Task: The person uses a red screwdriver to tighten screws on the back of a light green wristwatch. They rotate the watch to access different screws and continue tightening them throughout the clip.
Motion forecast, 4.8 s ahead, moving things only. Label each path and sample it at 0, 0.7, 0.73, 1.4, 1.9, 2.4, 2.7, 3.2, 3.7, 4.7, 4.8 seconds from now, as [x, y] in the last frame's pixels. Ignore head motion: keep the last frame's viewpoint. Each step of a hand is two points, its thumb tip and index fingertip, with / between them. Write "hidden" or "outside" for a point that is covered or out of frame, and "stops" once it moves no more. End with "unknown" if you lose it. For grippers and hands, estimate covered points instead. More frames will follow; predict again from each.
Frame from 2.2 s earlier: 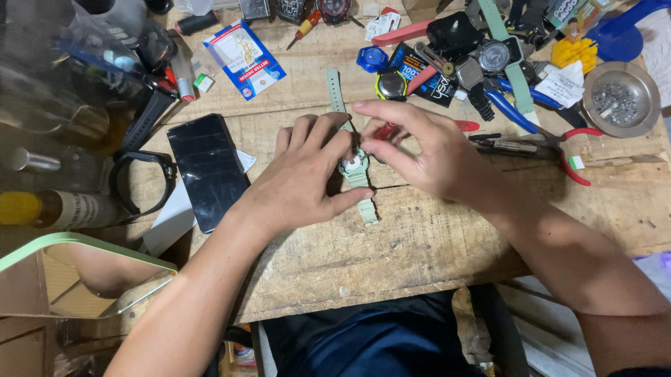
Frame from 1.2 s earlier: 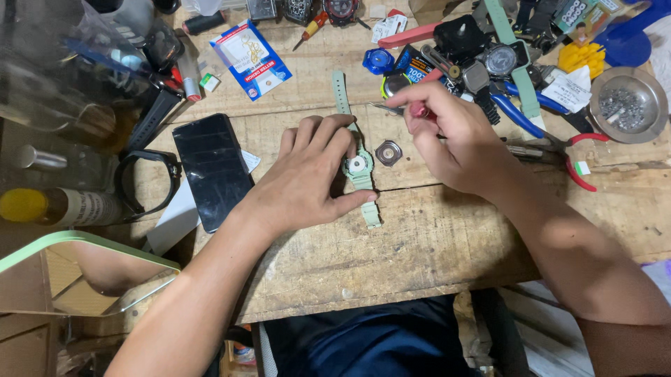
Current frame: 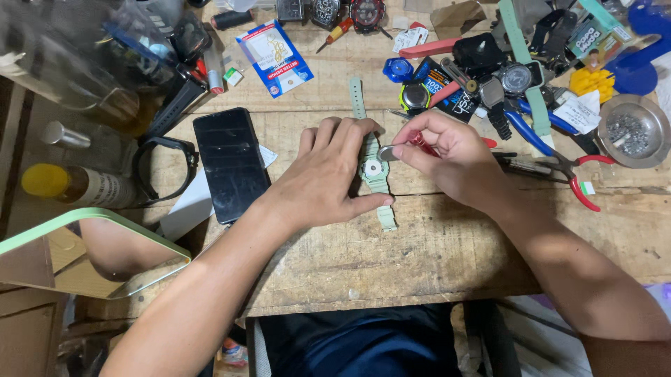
red screwdriver: [419, 142] [412, 155] [412, 155] [419, 145] [424, 146] [423, 145] [416, 150] [412, 154] [415, 156] [425, 143] [436, 114]
metal watch case back: [387, 153] [375, 166] [375, 166] [393, 154] [392, 155] [386, 154] [379, 161] [375, 167] stops
left hand: [395, 202]/[375, 135] [393, 203]/[375, 137] [393, 203]/[375, 137] [393, 201]/[379, 133] [392, 203]/[378, 132] [388, 201]/[376, 125] [387, 202]/[376, 125] [386, 202]/[376, 125] [385, 204]/[377, 128] [386, 205]/[371, 172] [387, 202]/[371, 170]
right hand: [394, 150]/[396, 145] [383, 163]/[381, 157] [384, 162]/[382, 156] [400, 148]/[382, 122] [398, 155]/[401, 138] [399, 155]/[398, 145] [392, 158]/[386, 149] [395, 165]/[389, 156] [388, 169]/[384, 153] [405, 145]/[393, 135] [438, 125]/[411, 110]

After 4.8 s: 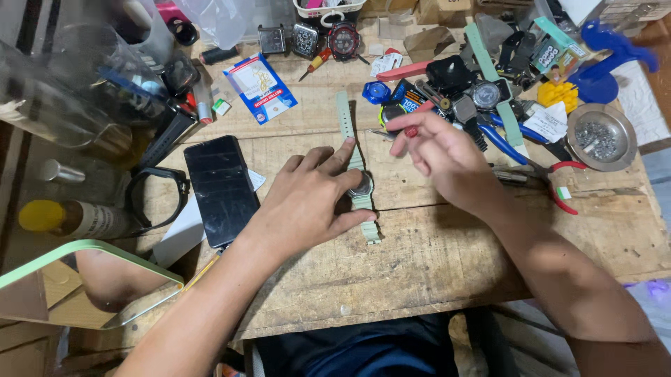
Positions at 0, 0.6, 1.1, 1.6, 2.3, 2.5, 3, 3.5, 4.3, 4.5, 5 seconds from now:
light green wristwatch: [361, 185] [361, 185] [348, 190] [345, 190] stops
red screwdriver: [411, 133] [416, 127] [405, 145] [390, 153] [394, 149] [383, 156] [377, 160] [376, 162] [374, 165] [375, 164] [377, 151]
metal watch case back: [362, 184] [361, 184] [348, 189] [345, 189] stops
left hand: [371, 218]/[355, 188] [370, 219]/[356, 186] [353, 224]/[339, 191] [353, 224]/[338, 192] [353, 223]/[333, 192] [351, 221]/[333, 195] stops
right hand: [413, 143]/[388, 131] [421, 119]/[417, 101] [409, 137]/[403, 120] [396, 147]/[390, 130] [407, 138]/[402, 123] [399, 148]/[396, 131] [394, 154]/[393, 136] [388, 158]/[388, 140] [386, 164]/[385, 144] [388, 161]/[387, 142] [397, 137]/[392, 122]

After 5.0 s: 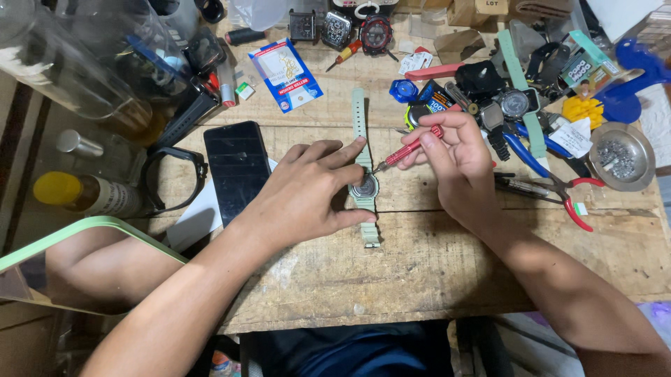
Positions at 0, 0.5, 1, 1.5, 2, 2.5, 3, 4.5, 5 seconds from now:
red screwdriver: [406, 151] [409, 146] [409, 148] [410, 148] [408, 153] [407, 154] [402, 166] [393, 160] [395, 158]
right hand: [430, 138]/[425, 123] [434, 127]/[428, 113] [435, 131]/[432, 116] [434, 133]/[431, 119] [429, 142]/[428, 126] [429, 146]/[426, 129] [411, 164]/[407, 145] [382, 166]/[369, 122] [379, 161]/[369, 112]

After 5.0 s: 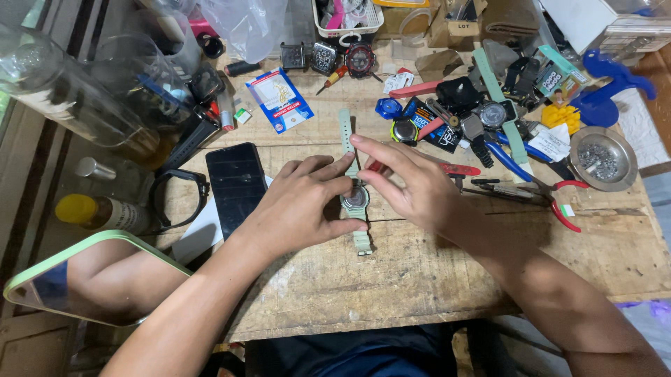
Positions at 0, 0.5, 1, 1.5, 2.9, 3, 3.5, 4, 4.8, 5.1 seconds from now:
red screwdriver: [375, 169] [377, 168] [371, 167] [367, 169] [389, 157] [396, 153] [403, 152] [399, 159] stops
left hand: [362, 228]/[346, 200] [363, 228]/[347, 201] [364, 228]/[348, 200] [363, 230]/[347, 201] [364, 228]/[349, 196] [364, 228]/[349, 191] [363, 218]/[340, 175] [366, 219]/[340, 176] [367, 220]/[340, 177] [365, 219]/[345, 179]
right hand: [362, 173]/[348, 129] [366, 176]/[350, 138] [365, 178]/[349, 134] [371, 175]/[348, 137] [368, 170]/[371, 163] [378, 165]/[379, 156] [389, 159]/[386, 152] [385, 166]/[382, 156] stops

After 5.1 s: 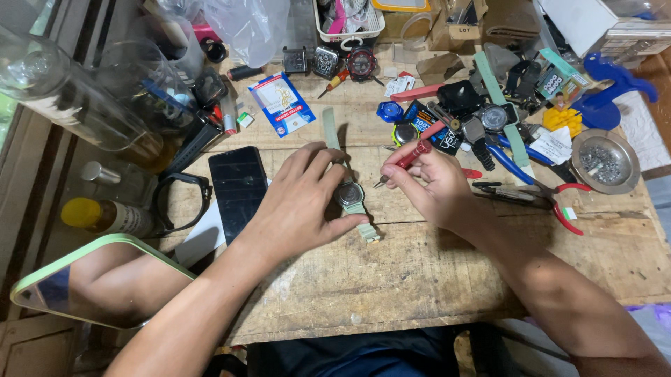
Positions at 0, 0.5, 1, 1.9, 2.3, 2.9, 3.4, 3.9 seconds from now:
red screwdriver: [404, 162] [396, 172] [392, 175] stops
left hand: [366, 222]/[346, 182] [358, 218]/[349, 211] [354, 220]/[346, 211] [354, 219]/[344, 210] [354, 220]/[346, 211] [355, 220]/[347, 209] [356, 218]/[351, 206] [358, 218]/[356, 212]
right hand: [389, 170]/[386, 162] [379, 182]/[376, 174] [375, 186]/[372, 178] stops

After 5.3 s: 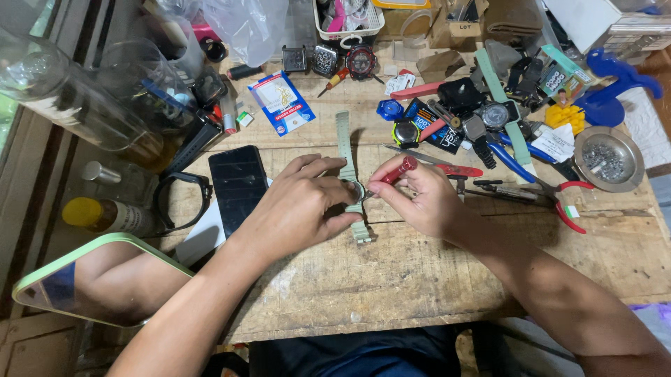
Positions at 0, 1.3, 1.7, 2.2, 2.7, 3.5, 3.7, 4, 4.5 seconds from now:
red screwdriver: [391, 177] [379, 181] [383, 179] [372, 186] [358, 186] [364, 197] [360, 197] [354, 197] hidden
left hand: [354, 217]/[351, 204] [360, 202]/[354, 205] [362, 200]/[357, 206] [351, 214]/[353, 206] [349, 218]/[352, 208] [347, 219]/[350, 209] stops
right hand: [374, 185]/[372, 175] [359, 191]/[363, 187] [392, 177]/[374, 142] [375, 188]/[352, 152] [356, 192]/[334, 162] [373, 200]/[374, 198] [362, 194]/[381, 199] [355, 200]/[363, 200] [355, 195]/[377, 197]

